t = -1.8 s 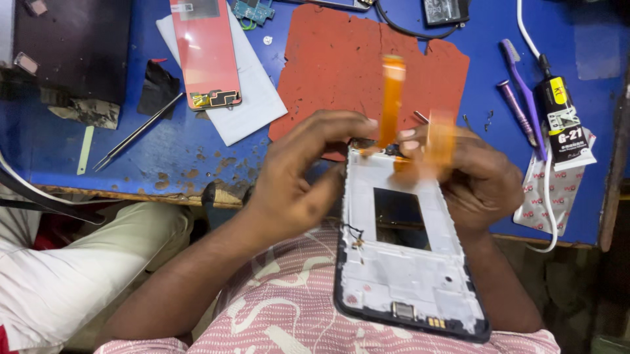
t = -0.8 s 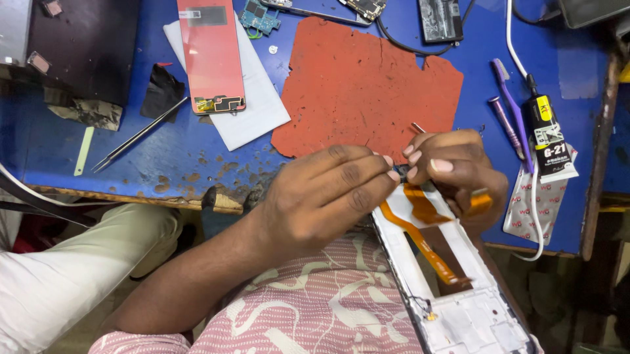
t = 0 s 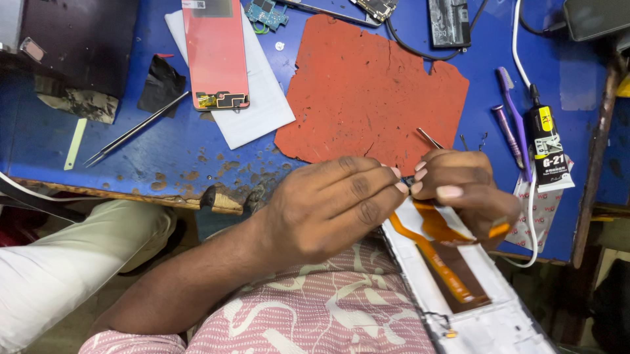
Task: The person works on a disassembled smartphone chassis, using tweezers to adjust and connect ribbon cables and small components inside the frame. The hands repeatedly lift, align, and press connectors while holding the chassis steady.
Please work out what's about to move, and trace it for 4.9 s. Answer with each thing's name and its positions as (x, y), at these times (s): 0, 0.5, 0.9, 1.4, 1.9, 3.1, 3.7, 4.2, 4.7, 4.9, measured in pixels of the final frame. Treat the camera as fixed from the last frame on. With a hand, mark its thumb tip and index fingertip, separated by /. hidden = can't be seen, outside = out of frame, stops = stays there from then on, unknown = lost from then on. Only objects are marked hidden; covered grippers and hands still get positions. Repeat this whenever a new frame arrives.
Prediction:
smartphone chassis with orange ribbon cables: (461, 285) (404, 280) (403, 286) (387, 240) (375, 142) (360, 155) (349, 162) (336, 160) stops
steel tweezers: (430, 139) (430, 139) (430, 139) (430, 139) (430, 139) (430, 139) (461, 144) (327, 125) (311, 125) (328, 128)
left hand: (389, 204)/(399, 184) (379, 202)/(384, 184) (385, 202)/(386, 196) (368, 175)/(370, 158) (358, 207)/(339, 82) (340, 187)/(350, 157) (345, 206)/(331, 163) (321, 191)/(324, 164) (316, 194)/(322, 163) (316, 181)/(325, 155)
right hand: (401, 205)/(442, 178) (388, 205)/(411, 186) (397, 216)/(412, 197) (396, 185)/(419, 172) (420, 156)/(437, 157) (442, 164)/(448, 157) (479, 161)/(495, 155) (367, 143)/(383, 142) (357, 142)/(374, 142) (355, 144)/(374, 144)

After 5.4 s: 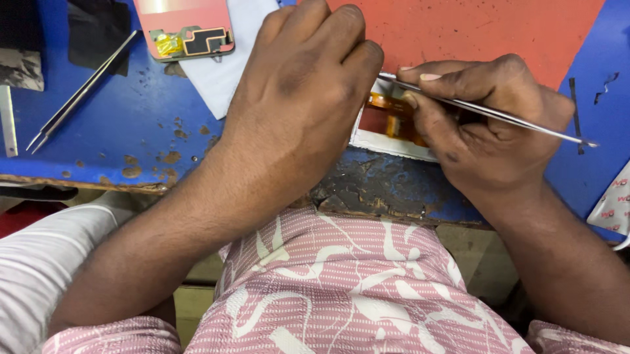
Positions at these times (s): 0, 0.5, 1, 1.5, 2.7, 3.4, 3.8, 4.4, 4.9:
smartphone chassis with orange ribbon cables: (392, 110) (391, 109) (393, 111) (392, 119) (382, 115) (381, 115) stops
steel tweezers: (487, 111) (494, 109) (499, 112) (497, 114) (488, 108) (482, 109) (470, 109) (460, 116) (453, 128)
left hand: (350, 85)/(356, 77) (352, 75)/(367, 46) (366, 89)/(374, 38) (375, 79)/(401, 31) (326, 88)/(331, 64) (316, 89)/(324, 58) (317, 86)/(323, 59) (322, 83)/(327, 65) (327, 91)/(331, 79)
right hand: (415, 85)/(449, 87) (416, 80)/(453, 86) (416, 89)/(452, 88) (413, 89)/(449, 93) (414, 83)/(448, 92) (417, 89)/(447, 91) (414, 87)/(446, 90) (405, 89)/(440, 94) (400, 87)/(429, 96)

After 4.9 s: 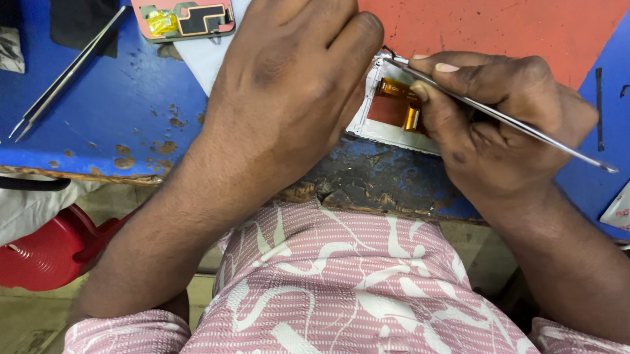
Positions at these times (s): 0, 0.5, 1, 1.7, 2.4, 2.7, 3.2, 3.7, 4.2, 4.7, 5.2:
smartphone chassis with orange ribbon cables: (396, 100) (395, 100) (398, 100) (404, 103) (411, 101) (419, 101) (438, 92) (445, 94) (445, 94) (445, 93) (452, 92)
steel tweezers: (500, 115) (511, 103) (514, 101) (545, 114) (592, 119) outside outside outside outside outside outside
left hand: (346, 73)/(352, 59) (356, 65)/(360, 42) (361, 66)/(369, 35) (359, 62)/(384, 26) (361, 66)/(381, 31) (362, 71)/(375, 42) (344, 63)/(365, 41) (347, 43)/(366, 25) (391, 40)/(410, 27) (429, 92)/(456, 84) (444, 138)/(477, 127)
right hand: (428, 70)/(462, 80) (451, 78)/(493, 79) (440, 74)/(482, 84) (481, 83)/(522, 95) (536, 109)/(573, 103) outside outside outside outside outside outside

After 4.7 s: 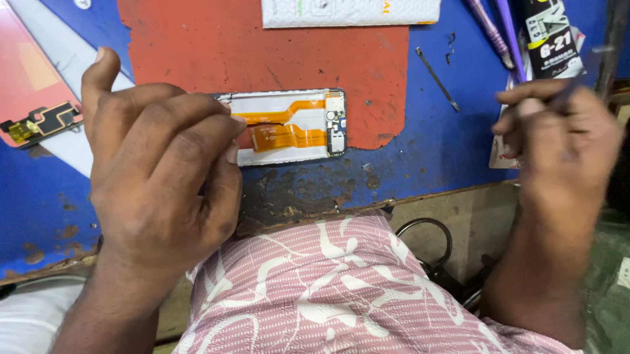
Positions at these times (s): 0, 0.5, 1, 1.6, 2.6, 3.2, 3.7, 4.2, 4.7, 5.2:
smartphone chassis with orange ribbon cables: (264, 128) (266, 126) (269, 125) (274, 128) (237, 146) (228, 142) stops
steel tweezers: (571, 90) (581, 93) (499, 106) (495, 95) (336, 120) (356, 145) (448, 124) (405, 108) (405, 99) (408, 109)
thin black flex strip: (437, 79) (437, 79) (437, 79) (442, 79) (305, 134) (304, 145) (260, 105) (270, 134) (281, 139) (295, 138)
left hand: (229, 138)/(235, 130) (262, 169)/(273, 155) (258, 164)/(271, 155) (248, 164)/(263, 155) (249, 176)/(245, 155) (276, 158)/(265, 131) (224, 138)/(228, 116) (221, 151)/(252, 134) (216, 166)/(252, 139) (215, 161)/(232, 119)
right hand: (534, 108)/(515, 109) (555, 104)/(539, 108) (462, 115)/(478, 98) (471, 107)/(477, 114) (328, 122)/(338, 118) (320, 144)/(332, 144) (517, 75)/(463, 109) (370, 124)/(401, 102) (364, 109)/(399, 95) (375, 119)/(412, 108)

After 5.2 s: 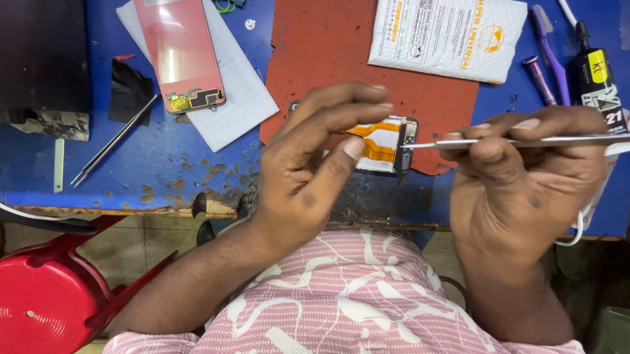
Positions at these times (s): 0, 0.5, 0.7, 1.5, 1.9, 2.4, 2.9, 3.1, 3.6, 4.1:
steel tweezers: (517, 143) (447, 102) (437, 94) (447, 91) (449, 99) (447, 99) (448, 92) (449, 92) (449, 90) (450, 100)
thin black flex strip: (400, 149) (369, 125) (365, 123) (368, 124) (368, 128) (368, 127) (367, 125) (368, 124) stops
left hand: (348, 151)/(371, 122) (362, 167)/(358, 142) (360, 172)/(346, 136) (364, 169)/(341, 129) stops
right hand: (488, 145)/(516, 143) (395, 111)/(426, 94) (384, 110)/(415, 87) (386, 107)/(419, 83) (389, 115)/(414, 96) (386, 116)/(416, 96) (383, 112)/(415, 92) (385, 110)/(416, 90) (388, 107)/(420, 87) (387, 116)/(410, 108)

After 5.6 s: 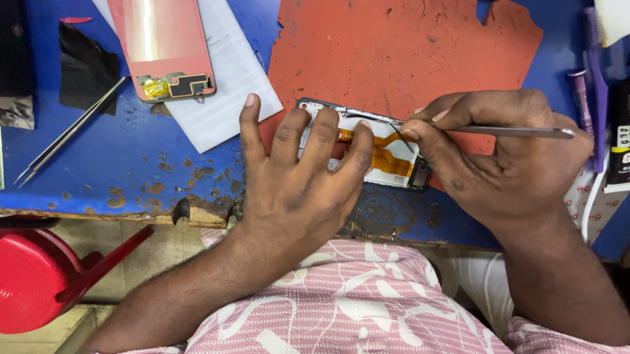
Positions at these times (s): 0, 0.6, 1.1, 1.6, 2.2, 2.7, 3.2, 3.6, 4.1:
steel tweezers: (487, 130) (482, 132) (478, 135) (478, 134) (480, 133) (484, 127) (486, 151) (506, 143) (521, 143)
right hand: (410, 117)/(455, 110) (408, 118)/(448, 107) (408, 124)/(444, 110) (408, 116)/(451, 106) (410, 122)/(450, 109) (413, 121)/(453, 107) (417, 138)/(444, 132) (446, 124)/(480, 122) (465, 127)/(499, 125)

